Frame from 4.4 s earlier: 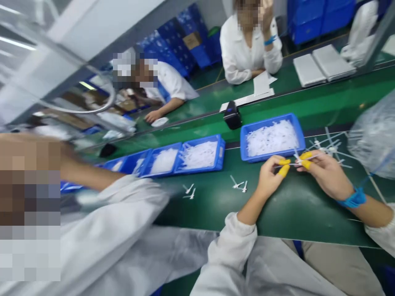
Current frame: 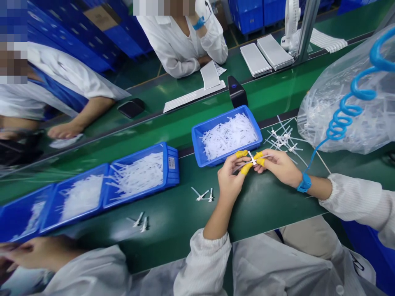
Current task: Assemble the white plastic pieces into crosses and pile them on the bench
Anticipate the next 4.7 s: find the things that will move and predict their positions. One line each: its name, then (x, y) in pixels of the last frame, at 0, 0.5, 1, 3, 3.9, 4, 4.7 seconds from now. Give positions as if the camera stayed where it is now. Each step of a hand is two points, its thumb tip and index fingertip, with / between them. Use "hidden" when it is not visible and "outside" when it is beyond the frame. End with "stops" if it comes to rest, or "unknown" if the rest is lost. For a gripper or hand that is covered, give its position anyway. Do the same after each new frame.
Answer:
white plastic cross piece: (211, 197) (211, 197) (211, 197) (211, 197) (210, 201) (210, 202) (201, 167)
left hand: (251, 164)/(245, 155) (252, 167)/(244, 155) (250, 164)/(241, 154) (172, 179)/(174, 167) (135, 183)/(133, 179) (132, 183)/(131, 179) (157, 175)/(149, 174)
right hand: (254, 163)/(255, 162) (257, 159)/(259, 164) (255, 162)/(255, 161) (298, 140)/(297, 131) (214, 196)/(212, 201) (215, 196)/(210, 201) (204, 172)/(201, 168)

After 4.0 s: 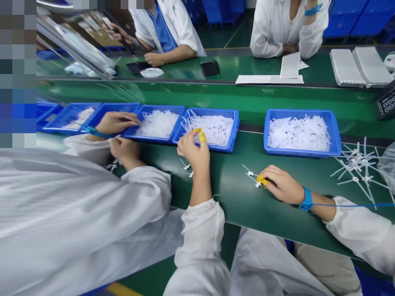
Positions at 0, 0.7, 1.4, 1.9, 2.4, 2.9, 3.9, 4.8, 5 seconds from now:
white plastic cross piece: (259, 184) (279, 151) (284, 141) (285, 142) (284, 142) (283, 144) stops
left hand: (201, 134)/(199, 130) (237, 139)/(230, 135) (274, 147)/(274, 144) (277, 145)/(269, 135) (279, 148)/(272, 143) (280, 148)/(267, 142) stops
right hand: (265, 181)/(259, 184) (281, 157)/(278, 153) (289, 145)/(290, 140) (289, 146)/(284, 140) (289, 147)/(284, 140) (288, 147)/(283, 142) (289, 147)/(285, 142) (288, 148)/(282, 144) (287, 147)/(281, 144)

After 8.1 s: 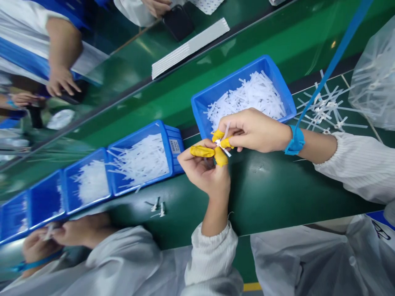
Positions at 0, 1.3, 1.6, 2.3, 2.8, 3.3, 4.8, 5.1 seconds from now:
white plastic cross piece: (219, 143) (219, 144) (220, 145) (219, 141) (220, 142) (221, 141) (236, 166) (236, 166)
left hand: (224, 148)/(205, 154) (223, 149)/(200, 148) (224, 149)/(203, 149) (218, 148)/(199, 145) (215, 147)/(197, 144) (221, 145)/(202, 143) unknown
right hand: (226, 144)/(220, 145) (222, 145)/(222, 142) (225, 144)/(225, 145) (221, 140)/(223, 139) (222, 140)/(222, 138) (225, 144)/(227, 141) (239, 190)/(227, 195) (231, 185)/(222, 194)

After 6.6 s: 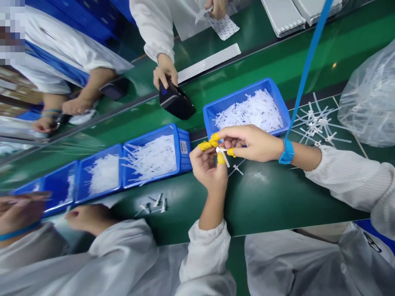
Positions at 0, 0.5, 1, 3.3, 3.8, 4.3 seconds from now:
white plastic cross piece: (220, 150) (223, 141) (223, 143) hidden hidden hidden
left hand: (224, 151)/(208, 145) (223, 149)/(204, 143) (216, 148)/(204, 141) (180, 152)/(168, 135) (170, 154)/(173, 152) (165, 164)/(165, 151)
right hand: (228, 152)/(211, 145) (224, 148)/(217, 138) (221, 149)/(217, 141) outside outside outside

